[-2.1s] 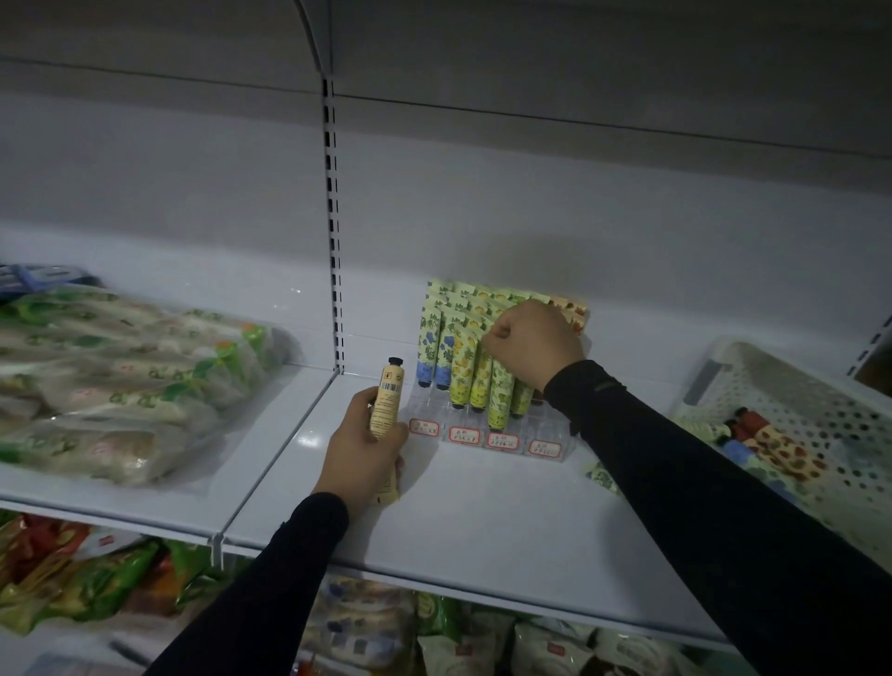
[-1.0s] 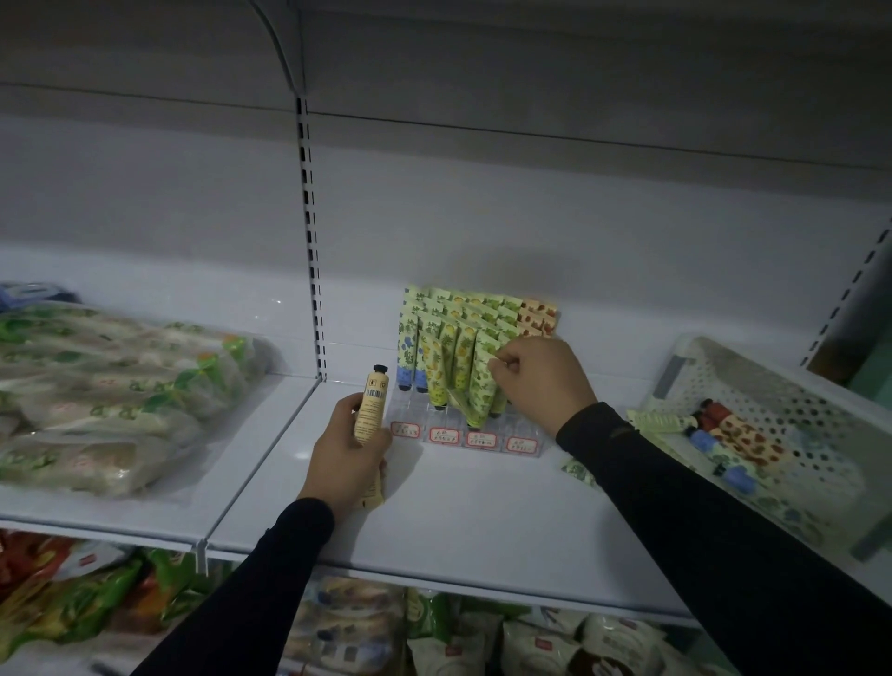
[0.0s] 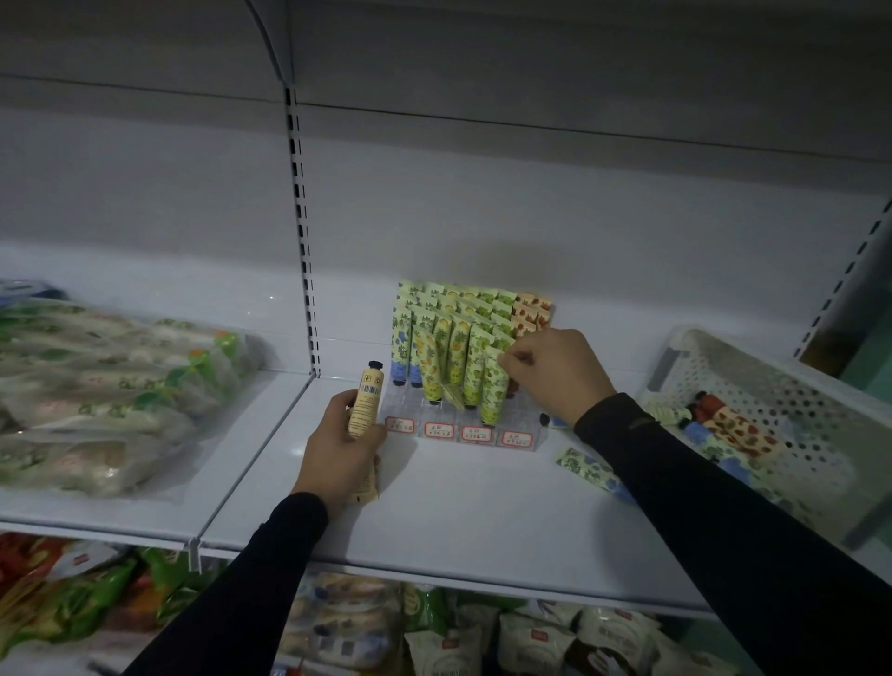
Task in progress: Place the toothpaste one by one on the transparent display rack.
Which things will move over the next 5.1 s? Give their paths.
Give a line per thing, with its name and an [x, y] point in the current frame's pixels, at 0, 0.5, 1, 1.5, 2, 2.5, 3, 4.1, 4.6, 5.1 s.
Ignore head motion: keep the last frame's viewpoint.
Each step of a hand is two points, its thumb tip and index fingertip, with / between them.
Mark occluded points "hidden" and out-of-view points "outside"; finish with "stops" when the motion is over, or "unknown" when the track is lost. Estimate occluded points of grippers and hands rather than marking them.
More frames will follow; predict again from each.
yellow-green patterned tube: [453, 387] [453, 387] [453, 387] [453, 387] [453, 393] [456, 369] [453, 371] [461, 369] stops
right hand: [503, 349]/[510, 367] [503, 347]/[525, 368] [503, 351]/[525, 372] [496, 346]/[516, 364] [446, 398]/[473, 406] [469, 335]/[491, 362] [469, 325]/[484, 350] [435, 323]/[454, 347] [453, 326]/[468, 340] [448, 323]/[471, 338]

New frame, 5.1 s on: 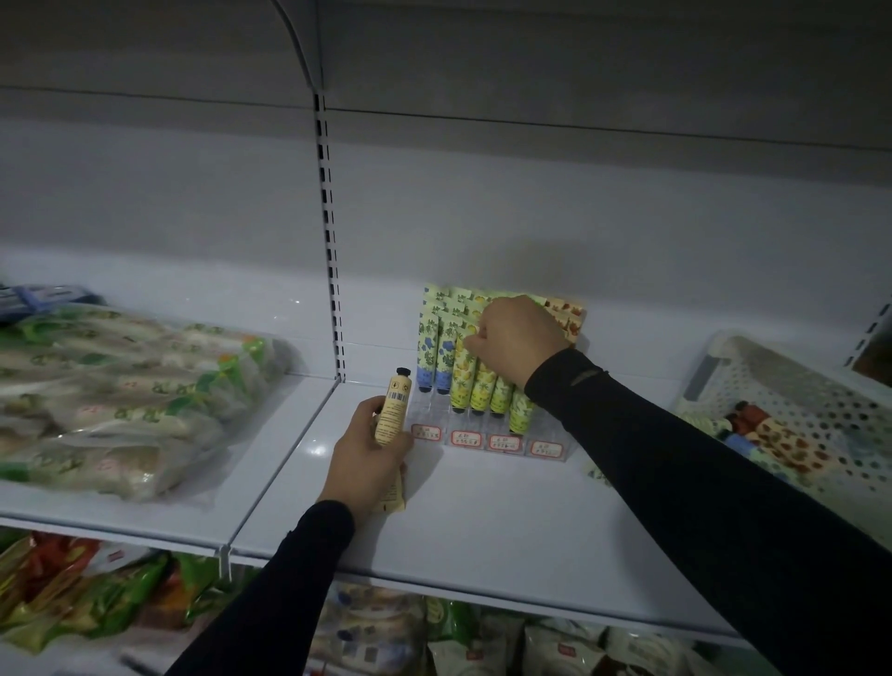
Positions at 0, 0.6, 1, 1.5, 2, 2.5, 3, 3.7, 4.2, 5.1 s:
cream and brown spotted tube: [394, 408] [445, 405] [503, 417] [535, 428] [592, 415] [581, 357] [571, 364] [568, 366] [583, 376] [583, 376]
cream and brown spotted tube: [393, 492] [422, 489] [440, 483] [474, 444] [424, 470] [419, 476] [418, 474] [418, 474] [443, 468] [586, 394]
left hand: [406, 432]/[400, 403] [459, 432]/[454, 386] [492, 430]/[472, 383] [515, 401]/[499, 368] [438, 417]/[440, 405] [432, 429]/[433, 430] [435, 430]/[435, 430] [435, 430]/[434, 429] [441, 421]/[445, 418] [548, 418]/[559, 431]
right hand: [476, 329]/[501, 346] [469, 360]/[479, 349] [525, 397]/[528, 397] [527, 446]/[524, 405] [595, 365]/[593, 395] [594, 321]/[600, 349] [580, 326]/[582, 348] [579, 327]/[591, 356] [602, 338]/[604, 372] [619, 371]/[601, 384]

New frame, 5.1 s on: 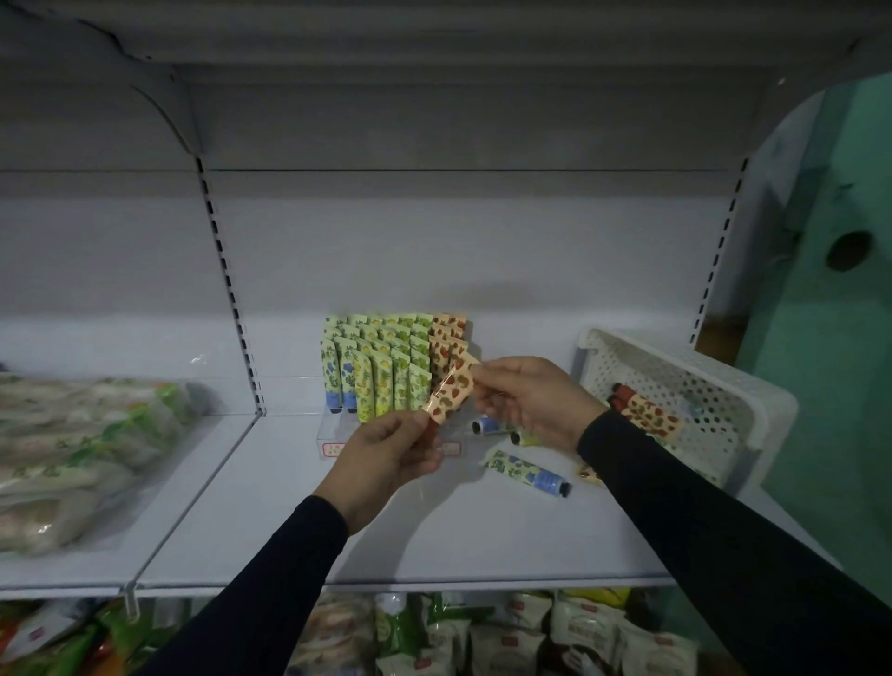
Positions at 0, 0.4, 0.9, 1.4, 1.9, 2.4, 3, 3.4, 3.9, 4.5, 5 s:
cream and brown spotted tube: [449, 392] [473, 385] [456, 376] [444, 380] [441, 385] stops
cream and brown spotted tube: [590, 475] [590, 475] [590, 475] [590, 475] [590, 475] [590, 475] [590, 475] [590, 475] [590, 475] [593, 465] [577, 430]
yellow-green patterned tube: hidden [565, 436] [565, 436] [565, 436] [565, 436] [565, 436] [565, 436] [565, 436] [584, 447] [557, 446] [547, 419]
blue and green patterned tube: [527, 473] [527, 473] [527, 473] [527, 473] [527, 473] [527, 473] [527, 473] [527, 473] [547, 471] [520, 470] [481, 507]
yellow-green patterned tube: [528, 438] [528, 438] [528, 438] [528, 438] [528, 438] [528, 438] [528, 438] [528, 438] [559, 454] [521, 448] [520, 455]
left hand: [424, 417]/[436, 427] [370, 452]/[354, 465] [346, 482]/[317, 493] [346, 483]/[321, 484] [346, 483]/[321, 487] [348, 481]/[323, 484] [381, 471]/[365, 448] [545, 487]/[522, 438] [570, 479]/[546, 436] [540, 471]/[512, 455] [529, 478]/[498, 465]
right hand: [472, 369]/[466, 382] [486, 356]/[485, 361] [462, 349]/[465, 360] [448, 350]/[452, 356] [444, 353]/[444, 366] [440, 356]/[448, 374] [537, 386]/[540, 392] [581, 433]/[594, 413] [577, 457]/[579, 437] [583, 473]/[578, 441] [569, 436]/[577, 436]

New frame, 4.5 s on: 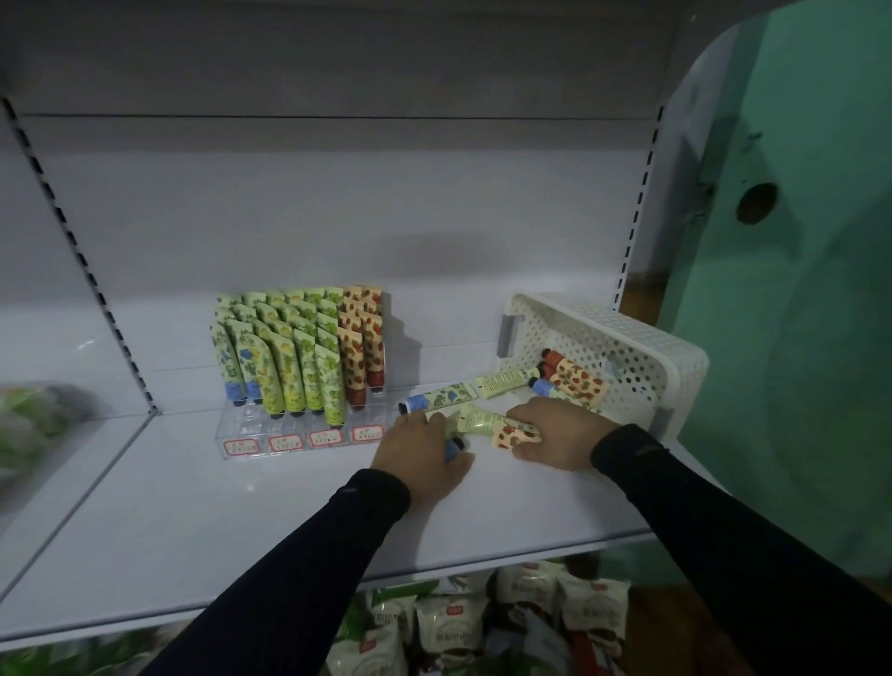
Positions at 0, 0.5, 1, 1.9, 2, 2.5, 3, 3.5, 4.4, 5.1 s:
cream and brown spotted tube: [521, 435] [503, 402] [470, 419] [394, 373] [388, 370] [368, 360] [367, 364] [368, 365] [367, 346] [367, 346]
yellow-green patterned tube: [481, 421] [468, 394] [426, 366] [246, 451] [254, 454] [254, 458] [255, 458] [255, 458] [256, 458] [323, 438]
blue and green patterned tube: [449, 447] [407, 491] [403, 405] [237, 472] [243, 472] [243, 478] [244, 479] [244, 479] [246, 479] [301, 453]
yellow-green patterned tube: [449, 425] [446, 433] [356, 356] [180, 438] [190, 436] [193, 437] [194, 437] [193, 438] [196, 438] [269, 393]
left hand: [467, 447]/[440, 433] [453, 457]/[422, 446] [425, 362]/[400, 350] [235, 431]/[238, 434] [242, 433]/[243, 435] [246, 434]/[248, 433] [247, 436]/[251, 432] [247, 436]/[250, 432] [248, 437]/[249, 435] [317, 415]/[322, 382]
right hand: [511, 445]/[507, 412] [494, 409]/[504, 407] [458, 390]/[440, 380] [405, 339]/[420, 371] [395, 333]/[395, 346] [376, 331]/[380, 337] [371, 335]/[379, 330] [376, 328]/[385, 337] [383, 315]/[399, 351] [330, 390]/[336, 401]

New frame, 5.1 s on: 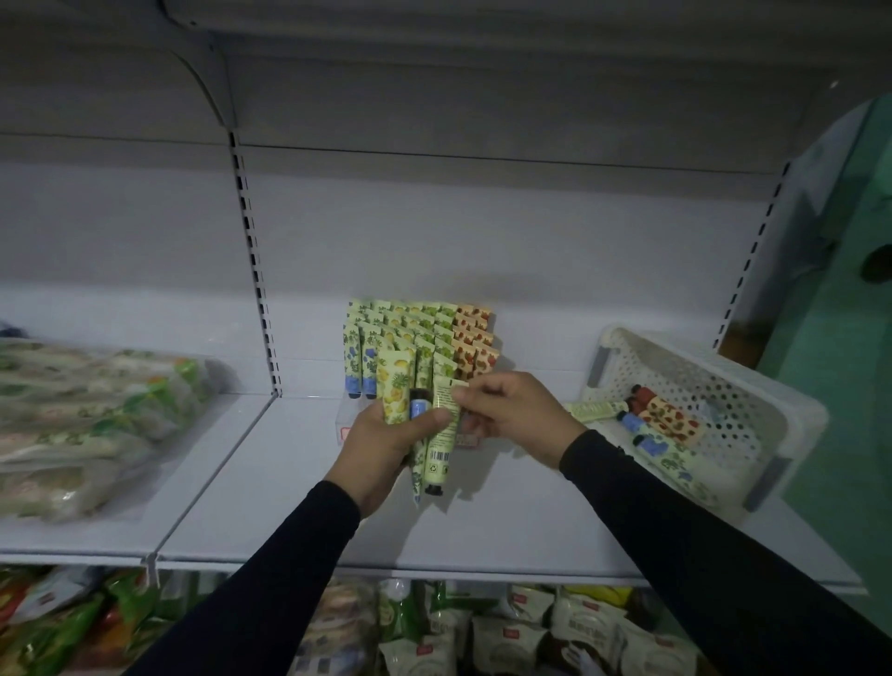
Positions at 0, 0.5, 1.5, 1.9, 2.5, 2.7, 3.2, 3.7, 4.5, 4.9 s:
yellow-green patterned tube: [443, 435] [450, 398] [398, 374] [387, 383] [383, 388] stops
blue and green patterned tube: [420, 446] [411, 464] [294, 465] [298, 468] stops
yellow-green patterned tube: [396, 389] [397, 399] [260, 418] [265, 417] stops
left hand: [447, 413]/[446, 385] [451, 438]/[442, 417] [310, 427]/[304, 431] stops
right hand: [455, 393]/[454, 404] [470, 353]/[449, 369] [410, 340]/[414, 362] [392, 344]/[410, 366] [387, 347]/[396, 365] [385, 351]/[398, 369] [383, 352]/[404, 368] [381, 352]/[405, 371] [382, 353]/[408, 369] [381, 344]/[412, 371]

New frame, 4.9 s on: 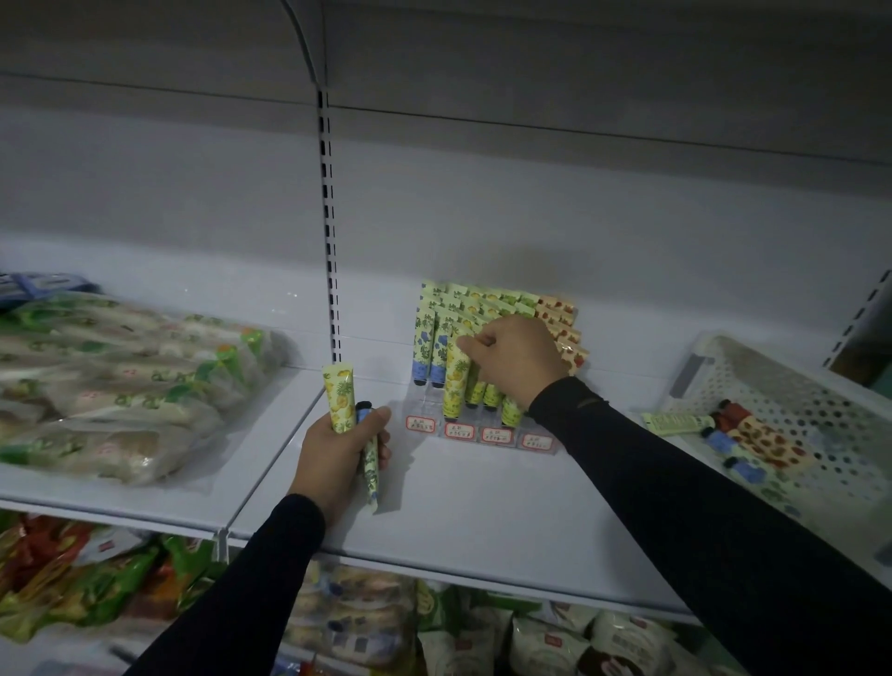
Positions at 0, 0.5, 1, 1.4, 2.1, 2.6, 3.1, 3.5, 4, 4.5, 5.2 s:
blue and green patterned tube: [369, 456] [408, 431] [452, 401] [445, 373] [429, 350] [433, 364] [435, 365] [435, 364] [435, 382] stops
yellow-green patterned tube: [341, 400] [359, 375] [374, 387] [354, 397] [338, 401] [338, 402] [341, 403] [341, 402] [379, 406] [433, 393] [417, 373]
left hand: [385, 412]/[379, 418] [413, 382]/[413, 388] [408, 382]/[412, 407] [375, 404]/[361, 432] [356, 411]/[347, 440] [357, 409]/[347, 440] [359, 411]/[351, 438] [358, 415]/[346, 438] [391, 426]/[391, 415] [423, 419]/[424, 407] [400, 420]/[390, 399]
right hand: [463, 332]/[497, 365] [422, 408]/[435, 409] [478, 393]/[506, 416] [475, 326]/[473, 346] [439, 305]/[460, 333] [448, 319]/[458, 341] [454, 320]/[464, 334] [442, 317]/[468, 337] [421, 329]/[433, 355] [457, 355]/[449, 359] [443, 334]/[442, 348]

